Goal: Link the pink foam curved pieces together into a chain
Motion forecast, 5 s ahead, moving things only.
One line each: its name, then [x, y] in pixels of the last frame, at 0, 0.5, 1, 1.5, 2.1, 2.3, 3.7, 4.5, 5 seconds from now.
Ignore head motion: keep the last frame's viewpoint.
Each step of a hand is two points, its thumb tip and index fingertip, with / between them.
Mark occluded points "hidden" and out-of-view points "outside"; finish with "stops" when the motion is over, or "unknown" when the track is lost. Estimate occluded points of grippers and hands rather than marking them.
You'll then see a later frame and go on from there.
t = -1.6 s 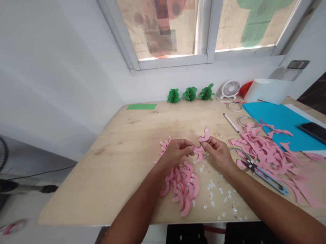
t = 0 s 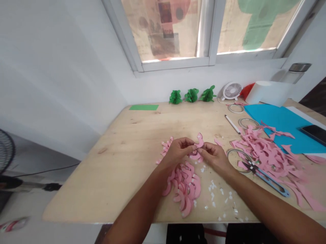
pink foam chain of curved pieces: [199, 146] [197, 148] [197, 148] [197, 148] [199, 151] [200, 151] [201, 154] [201, 154] [202, 151]
left hand: [198, 147]/[196, 146] [196, 147]/[195, 149] [195, 147]/[194, 149] [196, 148]/[194, 150] [198, 149]/[196, 150] [201, 152]/[198, 152] [195, 146]/[198, 149] [194, 146]/[196, 148] [190, 146]/[195, 145]
right hand: [198, 150]/[202, 156] [197, 151]/[198, 157] [197, 152]/[197, 157] [198, 152]/[199, 158] [202, 146]/[200, 148] [202, 146]/[200, 147] [200, 150]/[200, 154] [199, 150]/[198, 153] [203, 144]/[201, 145]

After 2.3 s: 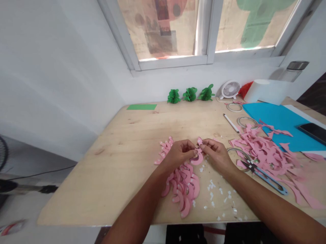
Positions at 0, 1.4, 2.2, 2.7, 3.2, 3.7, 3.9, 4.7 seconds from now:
pink foam chain of curved pieces: [199, 151] [199, 154] [200, 154] [201, 151] [203, 149] [202, 150] [196, 143] [203, 140]
left hand: [199, 152]/[196, 152] [193, 146]/[197, 148] [192, 146]/[195, 148] [189, 146]/[193, 145] [194, 146]/[197, 145] [200, 149]/[200, 152] [194, 143]/[194, 145] [198, 152]/[198, 143]
right hand: [201, 146]/[198, 146] [199, 150]/[198, 153] [198, 150]/[197, 153] [201, 144]/[200, 145] [205, 141]/[204, 142] [203, 143]/[201, 143] [201, 145]/[197, 145] [202, 144]/[203, 147]

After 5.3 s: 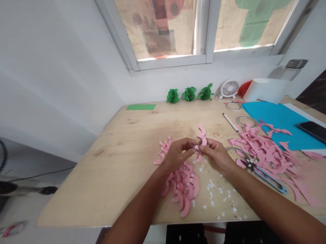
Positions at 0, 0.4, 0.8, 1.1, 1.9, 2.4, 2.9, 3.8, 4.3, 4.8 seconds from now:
right hand: [199, 147]/[199, 147] [199, 146]/[199, 147] [200, 146]/[204, 150] [199, 148]/[202, 151] [199, 146]/[206, 152] [199, 146]/[204, 152] [199, 145]/[201, 148] [198, 147]/[199, 150] [199, 146]/[201, 149] [199, 147]/[205, 153]

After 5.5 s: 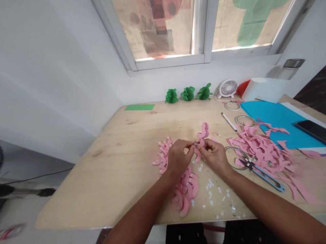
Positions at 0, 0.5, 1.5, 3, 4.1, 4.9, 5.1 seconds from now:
left hand: [191, 147]/[194, 146] [191, 147]/[194, 146] [187, 145]/[189, 147] [194, 152]/[196, 148] [194, 153]/[195, 147] [183, 139]/[185, 143] [183, 141]/[185, 141]

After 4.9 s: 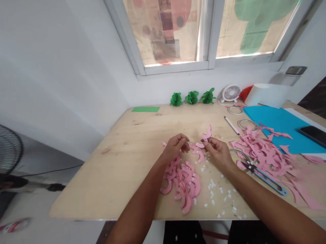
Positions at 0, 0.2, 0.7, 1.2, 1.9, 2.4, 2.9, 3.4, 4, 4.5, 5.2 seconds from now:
pink foam chain of curved pieces: [206, 138] [206, 136] [207, 136] [208, 135] [202, 139] [204, 137] [201, 139] [197, 143] [195, 144] [194, 147] [194, 147]
pink foam curved piece: [199, 152] [199, 152] [199, 152] [200, 153] [195, 140] [189, 135] [184, 136] [184, 134] [186, 136] hidden hidden
left hand: [187, 140]/[189, 143] [187, 142]/[188, 142] [187, 146]/[190, 140] [188, 149]/[191, 150] [185, 140]/[186, 139] [191, 141]/[190, 141] [193, 144]/[192, 147] [191, 141]/[190, 142] [189, 144]/[188, 142] [192, 146]/[190, 147] [193, 146]/[189, 147]
right hand: [204, 143]/[206, 150] [205, 143]/[206, 148] [206, 141]/[206, 147] [206, 141]/[207, 147] [202, 145]/[204, 152] [203, 143]/[205, 150] [201, 145]/[200, 150] [198, 149]/[195, 153] [197, 149]/[198, 155] [195, 153]/[198, 159] [195, 153]/[200, 160]

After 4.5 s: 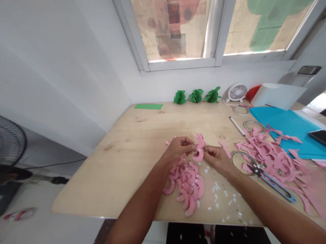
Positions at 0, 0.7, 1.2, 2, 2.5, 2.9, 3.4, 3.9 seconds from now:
left hand: [197, 147]/[195, 148] [198, 147]/[194, 148] [199, 148]/[196, 146] [204, 149]/[202, 147] [203, 151]/[204, 147] stops
right hand: [201, 154]/[203, 160] [200, 154]/[205, 162] [200, 156]/[204, 161] [204, 148]/[208, 153] stops

